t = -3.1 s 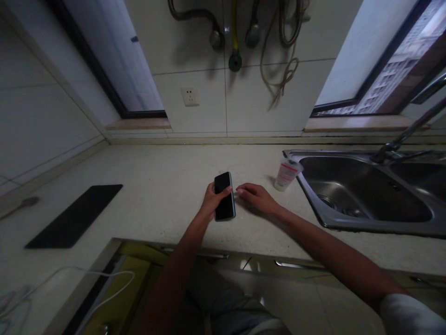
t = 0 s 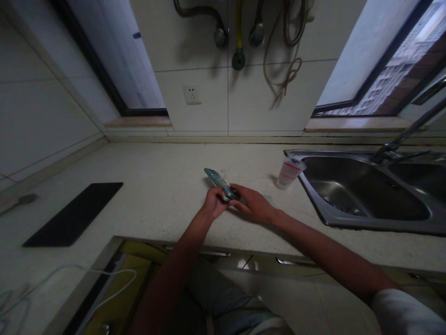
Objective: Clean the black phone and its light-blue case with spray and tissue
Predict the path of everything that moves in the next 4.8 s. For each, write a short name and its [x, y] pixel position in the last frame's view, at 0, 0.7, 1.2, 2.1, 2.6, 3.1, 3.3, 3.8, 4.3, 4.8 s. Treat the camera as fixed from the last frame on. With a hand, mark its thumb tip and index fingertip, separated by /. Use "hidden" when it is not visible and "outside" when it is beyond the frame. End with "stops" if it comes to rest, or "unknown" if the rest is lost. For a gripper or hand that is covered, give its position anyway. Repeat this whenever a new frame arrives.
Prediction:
black phone with white back: [219, 185] [224, 190] [224, 192] [203, 194] [202, 197] [202, 196] [203, 195] [200, 198] stops
light-blue phone case: [220, 182] [225, 186] [235, 175] [239, 186] [240, 191] [239, 198] [239, 197] [238, 202] stops
translucent cleaner tube with pink label: [289, 172] [289, 172] [289, 172] [289, 172] [289, 172] [289, 172] [289, 172] [289, 172] [288, 171] [278, 169]
left hand: [224, 195]/[227, 190] [223, 200]/[232, 190] [226, 196]/[230, 194] [215, 199]/[200, 187] [214, 199]/[202, 190] [212, 198]/[200, 191] [213, 197]/[203, 190] [248, 181]/[253, 179] [241, 187]/[243, 187] [252, 180]/[248, 172]
right hand: [231, 202]/[227, 188] [232, 204]/[227, 195] [247, 185]/[242, 180] [253, 185]/[251, 173] [255, 188]/[257, 192] [244, 207]/[253, 213] [247, 196]/[253, 203] [262, 177]/[269, 189] [282, 166]/[287, 156] [286, 157]/[283, 158]

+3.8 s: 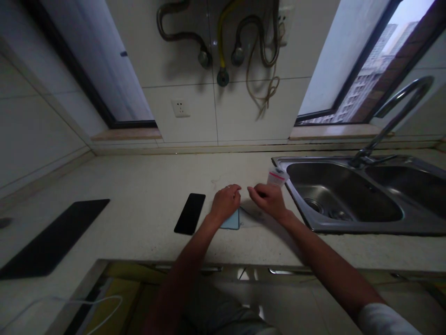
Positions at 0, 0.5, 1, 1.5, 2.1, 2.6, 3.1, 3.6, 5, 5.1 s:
translucent cleaner tube with pink label: [277, 180] [274, 181] [264, 179] [245, 188] [241, 191] [242, 192] [241, 191] [246, 189] [281, 164] [283, 166]
left hand: [237, 192]/[241, 190] [231, 198]/[233, 197] [240, 191]/[237, 184] [228, 182]/[231, 187] [219, 183]/[226, 186] [220, 183]/[227, 189] [219, 186]/[223, 184] [227, 183]/[231, 187] [251, 212]/[252, 212] [251, 210]/[250, 214]
right hand: [249, 189]/[256, 201] [268, 177]/[273, 166] [270, 169]/[269, 169] [250, 182]/[249, 180] [244, 190]/[243, 185] [244, 190]/[244, 186] [243, 190]/[243, 186] [248, 186]/[248, 184] [295, 161]/[292, 163] [293, 161]/[290, 164]

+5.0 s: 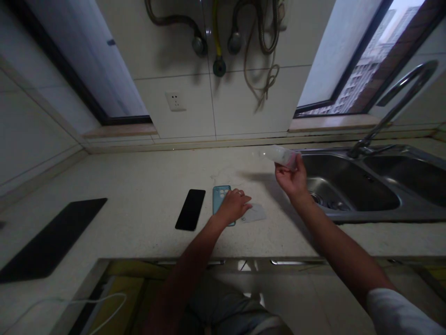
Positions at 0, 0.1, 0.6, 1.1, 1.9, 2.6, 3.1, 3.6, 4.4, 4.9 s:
translucent cleaner tube with pink label: [282, 156] [283, 159] [295, 163] [270, 174] [268, 174] [273, 173] [260, 176] [252, 186] [257, 181] [277, 168]
white tissue: [253, 213] [253, 212] [242, 189] [248, 196] [246, 195] [242, 189] [244, 192] [240, 191] [240, 190] [247, 192]
left hand: [252, 206]/[253, 206] [253, 204]/[251, 208] [236, 180]/[244, 178] [241, 186]/[249, 184] [239, 184]/[247, 184] [236, 181]/[241, 179] [237, 183]/[246, 181] [235, 182]/[239, 182] [234, 180]/[241, 180] [243, 184]/[242, 182]
right hand: [296, 153]/[293, 155] [294, 153]/[291, 157] [312, 148]/[305, 150] [274, 177]/[270, 167] [270, 180]/[266, 168] [286, 157]/[276, 158] [260, 174]/[259, 168] [245, 192]/[248, 180] [248, 187]/[248, 175] [282, 157]/[274, 162]

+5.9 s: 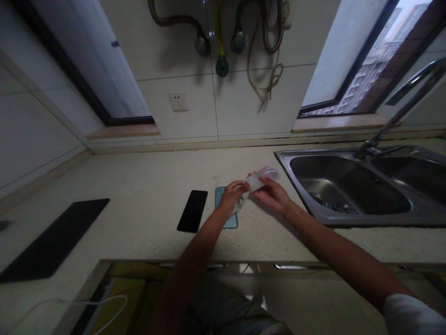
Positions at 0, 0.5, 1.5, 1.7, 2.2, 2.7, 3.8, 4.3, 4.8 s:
light-blue phone case: [226, 207] [226, 207] [226, 207] [226, 207] [226, 207] [226, 207] [244, 203] [243, 205] [241, 207]
translucent cleaner tube with pink label: [260, 180] [258, 181] [278, 170] stops
white tissue: [240, 202] [241, 202] [241, 193] [241, 193] [242, 195] [253, 190] [247, 199] [249, 193] [257, 193]
left hand: [251, 184]/[248, 186] [252, 186]/[243, 190] [241, 184]/[238, 180] [239, 183]/[237, 180] [243, 183]/[241, 179] [225, 181]/[224, 179] [229, 181]/[228, 185] unknown
right hand: [260, 178]/[259, 173] [254, 182]/[250, 178] [267, 179]/[273, 170] [272, 170]/[281, 163] [243, 190]/[241, 191] [256, 179]/[256, 181] [250, 185]/[249, 187] [258, 180]/[254, 183] [261, 176]/[252, 185]

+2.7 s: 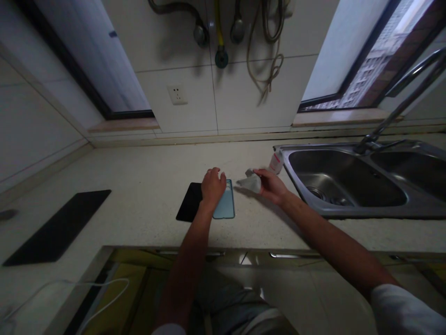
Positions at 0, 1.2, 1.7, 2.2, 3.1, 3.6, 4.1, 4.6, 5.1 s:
light-blue phone case: [224, 200] [241, 195] [239, 197] [237, 199] [244, 200] [240, 200] [240, 201] [233, 192] [238, 201]
white tissue: [250, 182] [244, 191] [245, 184] [253, 184] [248, 184] [266, 165] [235, 186] [232, 199] hidden
right hand: [252, 171]/[253, 173] [246, 177]/[245, 179] [254, 171]/[251, 174] [257, 167]/[248, 177] [253, 170]/[248, 174] [272, 160]/[268, 168] [233, 198]/[225, 195] [230, 212]/[229, 214] [230, 197]/[226, 188]

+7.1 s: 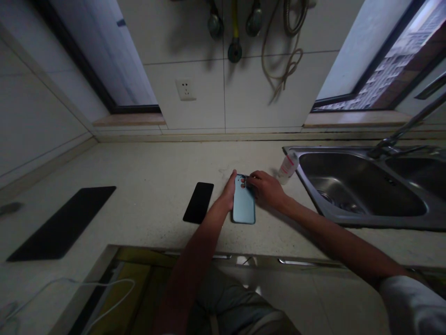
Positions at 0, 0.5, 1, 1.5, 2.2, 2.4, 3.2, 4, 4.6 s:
white tissue: [248, 183] [240, 193] [231, 206] [242, 209] hidden hidden [243, 215] [238, 203] [237, 181]
right hand: [251, 186]/[246, 185] [239, 182]/[231, 181] [235, 210]/[232, 212] [249, 216]/[244, 219] [250, 184]/[248, 184] [247, 181]/[244, 181] [247, 221]/[246, 228] [243, 200]/[237, 199] [238, 195]/[232, 185]

